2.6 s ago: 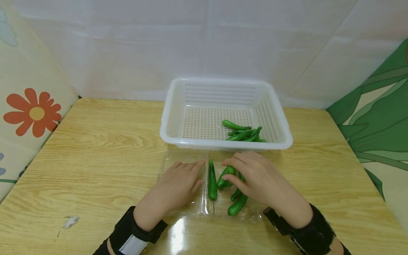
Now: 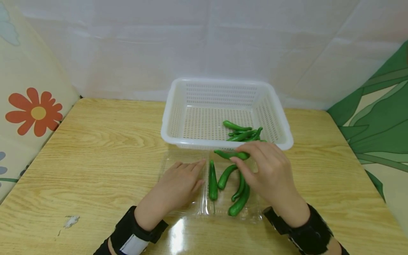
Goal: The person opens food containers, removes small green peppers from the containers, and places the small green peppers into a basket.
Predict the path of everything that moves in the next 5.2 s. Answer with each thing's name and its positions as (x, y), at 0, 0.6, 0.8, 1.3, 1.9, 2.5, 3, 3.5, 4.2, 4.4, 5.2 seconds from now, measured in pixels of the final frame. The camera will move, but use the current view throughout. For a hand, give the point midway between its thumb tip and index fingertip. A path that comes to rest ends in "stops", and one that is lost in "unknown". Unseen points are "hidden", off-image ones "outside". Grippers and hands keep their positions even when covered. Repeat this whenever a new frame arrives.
small green pepper: (232, 155) (232, 150) (234, 149) (238, 146) (238, 143) (240, 141) (239, 139) (238, 138) (237, 138) (238, 137) (241, 136)
right hand: (244, 154) (247, 151) (249, 149) (253, 146) (254, 144) stops

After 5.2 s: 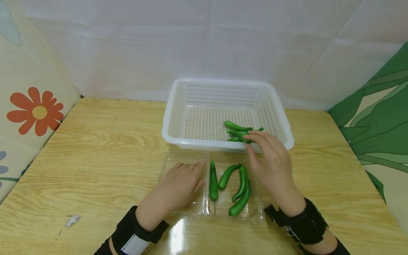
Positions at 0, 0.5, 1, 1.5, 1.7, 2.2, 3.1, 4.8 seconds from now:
right hand: (254, 142) (254, 142) (253, 143) (249, 147) (248, 149) (239, 157) (233, 167) (234, 171)

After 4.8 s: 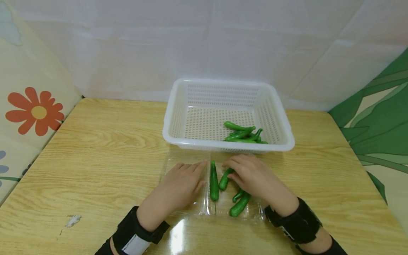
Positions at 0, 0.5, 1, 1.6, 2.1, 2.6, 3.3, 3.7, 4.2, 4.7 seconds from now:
small green pepper: (227, 175) (227, 175) (228, 176) (229, 176) (228, 176) (229, 175) (225, 171) (220, 170) (218, 168) (221, 162)
right hand: (234, 171) (235, 172) (236, 173) (237, 172) (238, 173) (239, 172) (235, 169) (230, 169) (228, 167) (231, 160)

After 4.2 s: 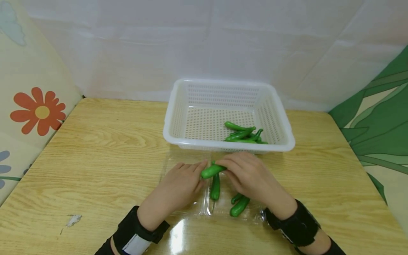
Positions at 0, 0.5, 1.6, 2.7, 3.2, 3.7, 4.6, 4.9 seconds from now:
small green pepper: (219, 168) (221, 162) (225, 157) (241, 141) (243, 139) (245, 138) (241, 140) (241, 140)
left hand: (216, 172) (215, 173) (216, 174) (217, 174) (218, 175) (223, 177) (222, 181) (219, 180)
right hand: (228, 167) (231, 160) (235, 156) (252, 142) (255, 141) stops

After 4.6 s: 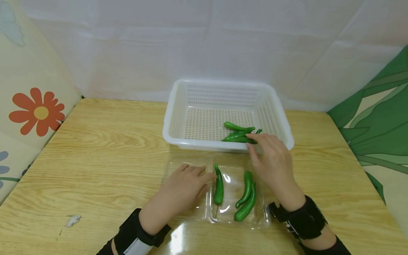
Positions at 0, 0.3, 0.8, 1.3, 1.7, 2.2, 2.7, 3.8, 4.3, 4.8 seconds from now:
clear plastic clamshell container: (213, 191) (208, 191) (203, 186) stops
left hand: (222, 181) (218, 181) (212, 176) (213, 172) (212, 167) stops
right hand: (257, 140) (256, 141) (255, 141) (252, 143) (245, 148) (237, 161) (232, 167) (231, 174) stops

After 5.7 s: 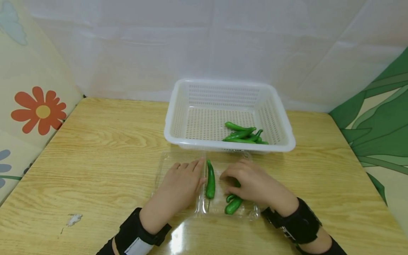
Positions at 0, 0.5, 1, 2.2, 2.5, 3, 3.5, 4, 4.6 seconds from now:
right hand: (231, 186) (237, 187) (244, 185) (240, 191) (241, 190) (238, 185) stops

